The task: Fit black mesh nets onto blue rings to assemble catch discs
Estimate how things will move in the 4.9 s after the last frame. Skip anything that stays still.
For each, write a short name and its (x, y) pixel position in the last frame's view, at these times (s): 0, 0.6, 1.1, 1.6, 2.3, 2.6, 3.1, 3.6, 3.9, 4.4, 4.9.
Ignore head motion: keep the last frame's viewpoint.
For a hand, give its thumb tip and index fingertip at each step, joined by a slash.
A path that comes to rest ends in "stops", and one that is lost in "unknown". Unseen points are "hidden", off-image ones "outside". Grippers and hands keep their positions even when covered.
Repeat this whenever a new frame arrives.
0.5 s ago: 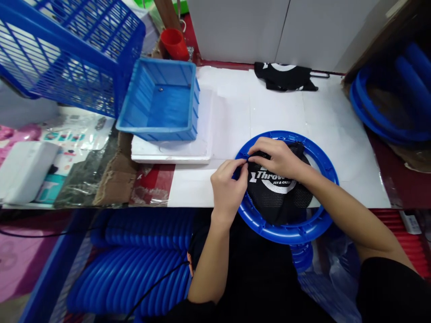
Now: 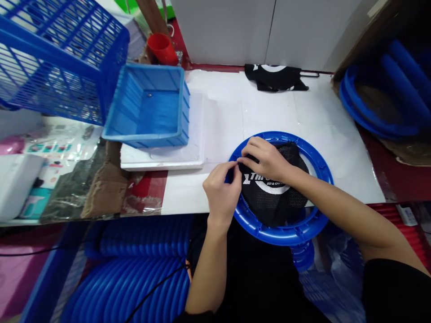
blue ring with black Throw Ball mesh net: (280, 188) (280, 189) (278, 189) (274, 193) (261, 204) (261, 217) (266, 217) (267, 215) (265, 214) (263, 215) (261, 216)
left hand: (235, 165)/(240, 164) (234, 166)/(238, 164) (236, 163)/(240, 165) (241, 204)/(232, 223) (269, 174)/(273, 165) (270, 168)/(271, 170) (270, 159)/(267, 163) (269, 159)/(268, 161) (269, 156)/(268, 161) stops
right hand: (239, 157)/(244, 161) (238, 156)/(242, 160) (257, 154)/(258, 151) (292, 175)/(294, 179) (280, 166)/(275, 171) (284, 167)/(281, 163) (287, 160)/(281, 165) (289, 160)/(283, 164) (291, 161)/(281, 165) (293, 166)/(279, 170) (295, 166)/(280, 169)

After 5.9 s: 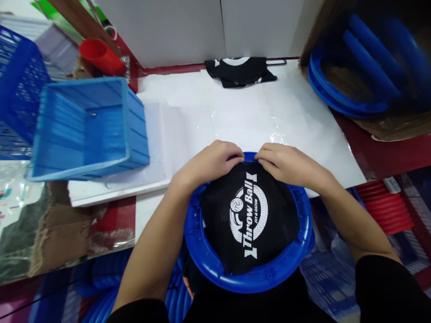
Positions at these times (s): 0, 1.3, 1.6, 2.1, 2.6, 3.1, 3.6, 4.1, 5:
blue ring with black Throw Ball mesh net: (248, 221) (252, 218) (252, 217) (251, 226) (251, 222) (252, 226) (254, 226) (253, 227) (266, 204)
left hand: (241, 158)/(244, 165) (249, 160)/(248, 163) (247, 155)/(248, 159) (246, 172)/(238, 172) (254, 169)/(253, 169) (251, 161)/(250, 166) (252, 161)/(252, 165) (252, 159)/(252, 165) (245, 172)/(242, 163)
right hand: (261, 161)/(257, 167) (259, 158)/(258, 163) (269, 158)/(265, 162) (279, 177)/(270, 171) (280, 181)/(266, 182) (262, 177)/(259, 180) (264, 173)/(268, 177) (267, 170)/(272, 177) (294, 167)/(292, 170)

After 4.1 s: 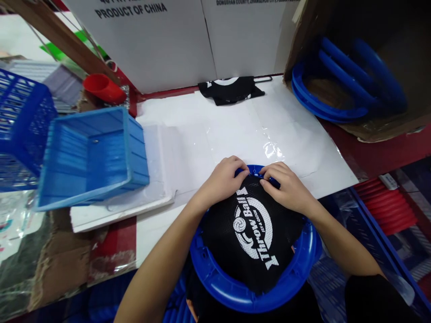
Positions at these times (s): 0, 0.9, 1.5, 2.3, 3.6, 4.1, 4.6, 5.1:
blue ring with black Throw Ball mesh net: (253, 237) (265, 212) (266, 211) (264, 194) (263, 192) (263, 192) (265, 194) (265, 198)
left hand: (247, 170)/(248, 175) (242, 182)/(238, 174) (241, 179)/(239, 172) (239, 168)/(237, 169) (232, 159)/(232, 167) stops
right hand: (262, 180)/(267, 186) (288, 174)/(286, 177) (258, 177)/(238, 170) (255, 166)/(254, 162) (249, 149)/(253, 155) (249, 149)/(253, 154) (249, 148)/(252, 153) (252, 153)/(255, 157)

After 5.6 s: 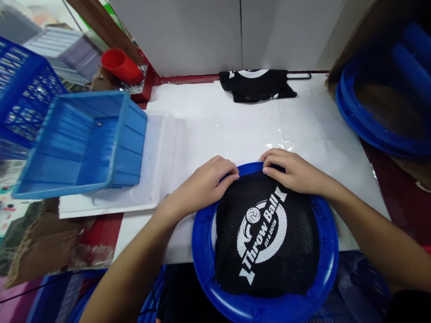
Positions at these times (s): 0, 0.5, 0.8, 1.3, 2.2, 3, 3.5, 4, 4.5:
blue ring with black Throw Ball mesh net: (265, 240) (266, 246) (266, 249) (268, 245) (284, 241) (268, 248) (251, 224) (248, 222) (237, 228)
left hand: (238, 174)/(237, 180) (251, 179)/(252, 181) (253, 177)/(254, 181) (253, 175)/(255, 173) (257, 216)/(247, 191) (249, 214)/(243, 193) (233, 169)/(233, 171) (227, 159)/(229, 162) (228, 160)/(229, 164)
right hand: (263, 169)/(266, 176) (256, 178)/(254, 180) (256, 175)/(256, 182) (263, 169)/(266, 176) (272, 191)/(262, 184) (274, 191)/(273, 189) (271, 176)/(272, 178) (268, 170)/(273, 170) (267, 173)/(270, 173)

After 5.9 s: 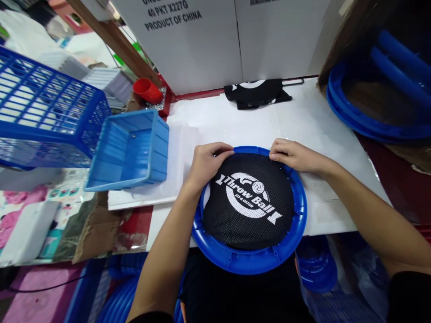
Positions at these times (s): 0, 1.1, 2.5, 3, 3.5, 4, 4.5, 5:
blue ring with black Throw Ball mesh net: (249, 209) (247, 208) (270, 230) (271, 230) (273, 239) (272, 238) stops
left hand: (233, 151)/(235, 151) (231, 156)/(231, 155) (249, 178)/(248, 175) (267, 188)/(261, 179) (269, 205)/(261, 184) (254, 181)/(253, 184) (251, 171)/(254, 176) (249, 172)/(255, 171)
right hand: (268, 156)/(272, 162) (268, 157)/(271, 164) (266, 186)/(253, 178) (269, 185)/(267, 181) (273, 182)/(271, 182) (268, 183)/(272, 183) (268, 171)/(273, 177) (268, 170)/(271, 176)

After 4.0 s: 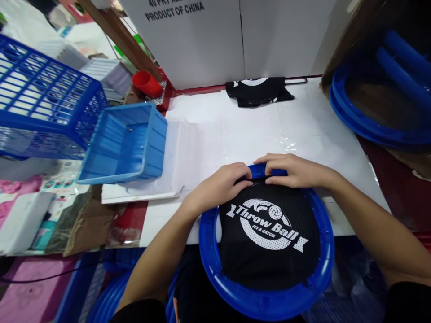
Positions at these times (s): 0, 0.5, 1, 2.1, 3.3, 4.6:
blue ring with black Throw Ball mesh net: (266, 240) (267, 239) (267, 237) (265, 237) (274, 229) (275, 238)
left hand: (251, 181)/(250, 184) (249, 170)/(251, 176) (246, 171)/(253, 170) (255, 171)/(258, 175) (256, 174)/(259, 177) (249, 169)/(249, 173)
right hand: (265, 183)/(269, 184) (265, 171)/(270, 177) (266, 170)/(269, 176) (263, 173)/(262, 178) (262, 173)/(261, 176) (263, 171)/(266, 176)

